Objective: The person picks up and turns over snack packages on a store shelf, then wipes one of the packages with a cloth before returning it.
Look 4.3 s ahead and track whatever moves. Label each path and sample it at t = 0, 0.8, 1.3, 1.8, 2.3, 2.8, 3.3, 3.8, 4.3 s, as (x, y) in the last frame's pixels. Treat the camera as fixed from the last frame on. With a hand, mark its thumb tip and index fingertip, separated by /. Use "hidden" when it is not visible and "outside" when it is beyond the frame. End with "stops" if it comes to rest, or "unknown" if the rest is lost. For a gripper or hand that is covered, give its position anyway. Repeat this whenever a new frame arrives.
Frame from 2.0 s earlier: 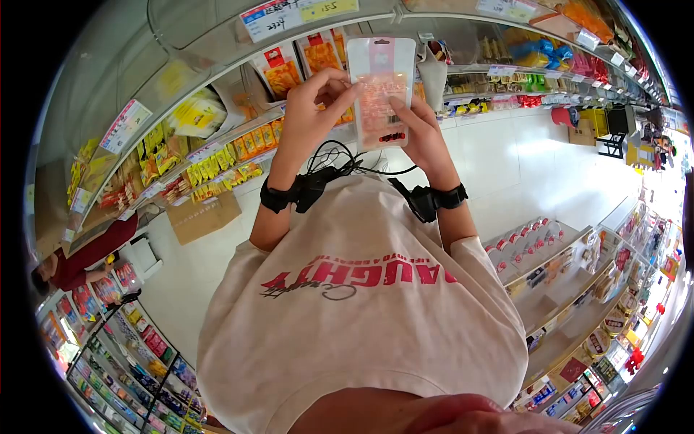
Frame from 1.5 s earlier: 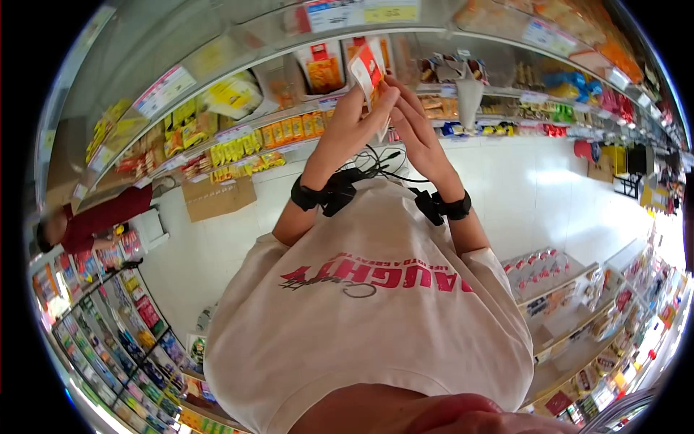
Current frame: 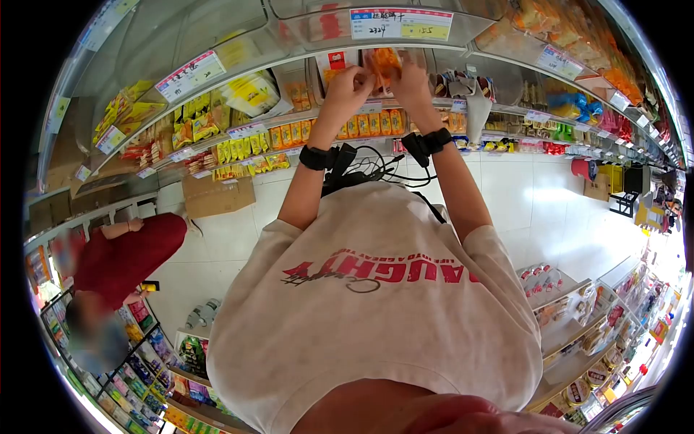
orange snack pouch with red label: (383, 67) (387, 96) (387, 94) (331, 78) (333, 72) stops
orange snack pouch with red label: hidden hidden hidden hidden (379, 68) (379, 66) (389, 105) (399, 112) (368, 92)
left hand: (375, 77)/(370, 74) (378, 84)/(384, 75) (372, 93)/(367, 72) (327, 78)/(323, 70) (331, 78)/(324, 70) (345, 85)/(343, 82) (381, 85)/(370, 69) (391, 96)/(379, 72) (366, 94)/(365, 86)
right hand: (394, 68)/(398, 54) (394, 122)/(410, 82) (392, 108)/(390, 96) (352, 76)/(349, 61) (376, 72)/(391, 52) (373, 79)/(388, 56) (414, 94)/(389, 86) (419, 109)/(402, 92) (382, 104)/(384, 85)

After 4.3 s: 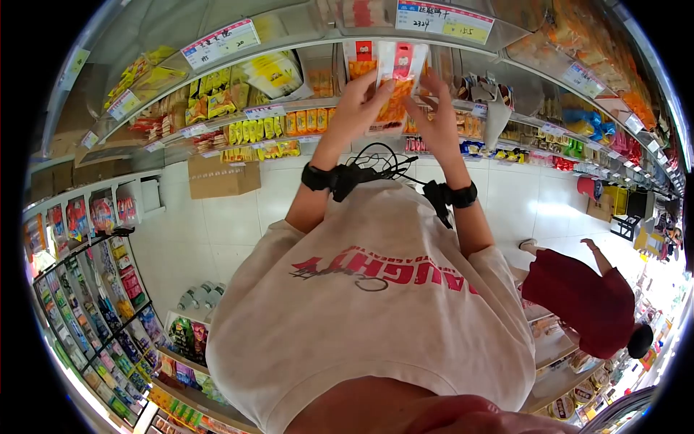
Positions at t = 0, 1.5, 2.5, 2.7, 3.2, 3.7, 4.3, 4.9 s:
orange snack pouch with red label: (397, 85) (369, 63) (369, 63) (369, 63) (369, 63) hidden hidden hidden
orange snack pouch with red label: hidden (409, 63) (454, 95) (454, 95) (400, 83) (369, 70) (365, 60) (365, 60)
orange snack pouch with red label: hidden hidden hidden hidden hidden hidden (412, 63) (422, 88)
left hand: (395, 87)/(394, 79) (387, 85)/(385, 78) (446, 99)/(449, 68) (446, 100)/(449, 69) (409, 81)/(402, 80) (360, 70)/(351, 61) (385, 94)/(380, 72) (409, 90)/(403, 71)
right hand: (409, 98)/(413, 80) (403, 76)/(413, 58) (465, 111)/(454, 101) (463, 111)/(455, 101) (418, 100)/(421, 74) (385, 69)/(392, 62) (394, 82)/(412, 58) (442, 90)/(433, 84)

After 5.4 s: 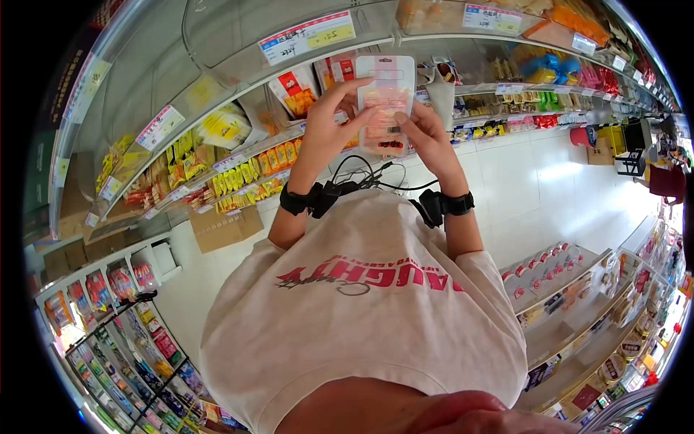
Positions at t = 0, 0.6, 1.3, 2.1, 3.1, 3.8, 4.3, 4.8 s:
orange snack pouch with red label: (385, 104) (370, 104) (338, 107) (295, 97) (295, 97) (295, 97) (295, 97) hidden
orange snack pouch with red label: hidden hidden hidden (337, 80) (342, 77) (384, 97) (340, 92) (293, 104)
left hand: (374, 112)/(371, 80) (355, 109)/(346, 84) (328, 117)/(323, 103) (272, 111)/(267, 108) (309, 115)/(311, 108) (371, 111)/(365, 91) (356, 104)/(355, 102) (283, 113)/(270, 104)
right hand: (401, 115)/(389, 100) (383, 113)/(373, 106) (348, 123)/(346, 113) (338, 79)/(336, 63) (340, 87)/(352, 67) (394, 108)/(389, 88) (355, 139)/(348, 108) (307, 101)/(303, 90)

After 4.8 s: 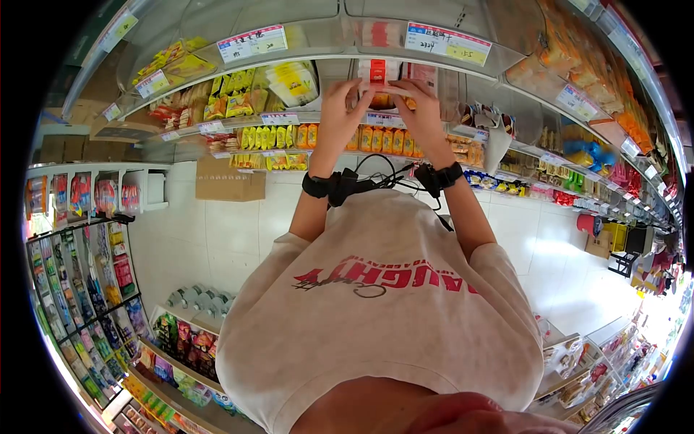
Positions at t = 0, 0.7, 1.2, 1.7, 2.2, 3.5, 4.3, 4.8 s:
orange snack pouch with red label: hidden hidden (421, 96) (421, 108) (461, 125) (421, 142) (418, 146) (447, 131)
left hand: (370, 95)/(359, 81) (373, 101)/(370, 86) (369, 107)/(372, 92) (403, 109)/(401, 106) (442, 132)/(436, 127) (401, 171)/(418, 156) (390, 170)/(414, 162) (420, 161)/(436, 148)
right hand: (396, 95)/(396, 83) (418, 81)/(422, 76) (428, 82)/(434, 83) (424, 144)/(422, 130) (464, 155)/(466, 145) (400, 148)/(375, 116) (404, 163)/(388, 131) (416, 160)/(414, 116)

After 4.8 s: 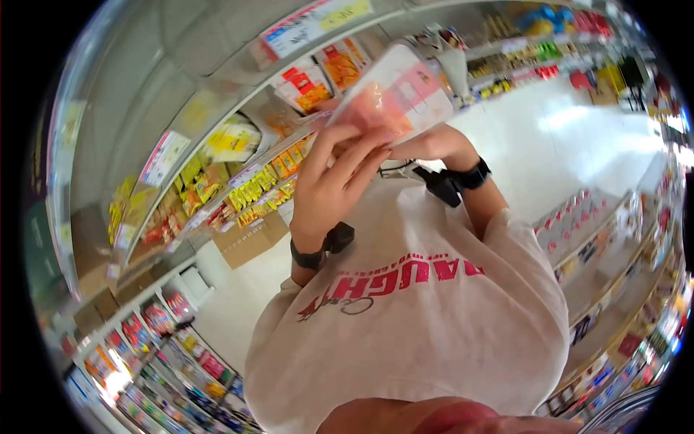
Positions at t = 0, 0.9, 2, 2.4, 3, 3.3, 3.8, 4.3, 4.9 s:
orange snack pouch with red label: (382, 106) (302, 95) (304, 92) (304, 92) (304, 92) (304, 92) (304, 92) hidden hidden
orange snack pouch with red label: (340, 65) (340, 65) (360, 65) (369, 92) (377, 93) (370, 98) (335, 110) (300, 99) (307, 95)
left hand: (376, 153)/(381, 133) (288, 109)/(281, 120) (318, 114)/(314, 119) (385, 107)/(367, 68) (388, 114)/(389, 93) (380, 120)/(379, 100) (340, 121)/(325, 103) (290, 111)/(282, 109) (297, 116)/(289, 115)
right hand: (374, 152)/(342, 112) (327, 87)/(322, 78) (367, 52)/(364, 45) (373, 91)/(361, 78) (388, 89)/(365, 89) (381, 97)/(359, 94) (346, 105)/(329, 98) (320, 93)/(318, 84) (328, 94)/(326, 89)

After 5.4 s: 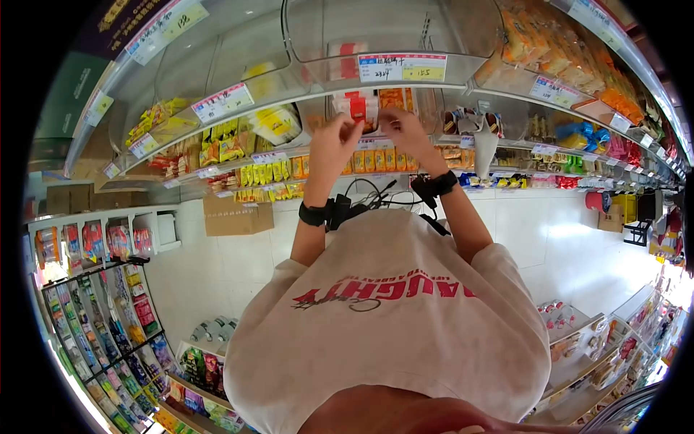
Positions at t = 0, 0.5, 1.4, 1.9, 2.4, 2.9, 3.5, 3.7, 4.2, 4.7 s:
orange snack pouch with red label: (393, 100) (393, 103) (382, 131) (351, 130) (357, 132) (359, 124) (357, 112) stops
orange snack pouch with red label: hidden hidden hidden hidden hidden (395, 106) (403, 120) (412, 135) (463, 183) (449, 177)
left hand: (361, 125)/(354, 122) (371, 125)/(364, 112) (365, 146)/(364, 142) (334, 131)/(334, 120) (341, 136)/(341, 129) (351, 130)/(345, 129) (378, 129)/(370, 120) (400, 147)/(412, 135) (445, 198)/(464, 196) (435, 197)/(450, 193)
right hand: (382, 122)/(381, 116) (395, 105)/(400, 100) (391, 152)/(390, 145) (367, 130)/(366, 122) (376, 132)/(370, 126) (400, 108)/(403, 104) (406, 126)/(402, 123) (423, 144)/(417, 130) (461, 189)/(461, 181) (440, 185)/(438, 180)

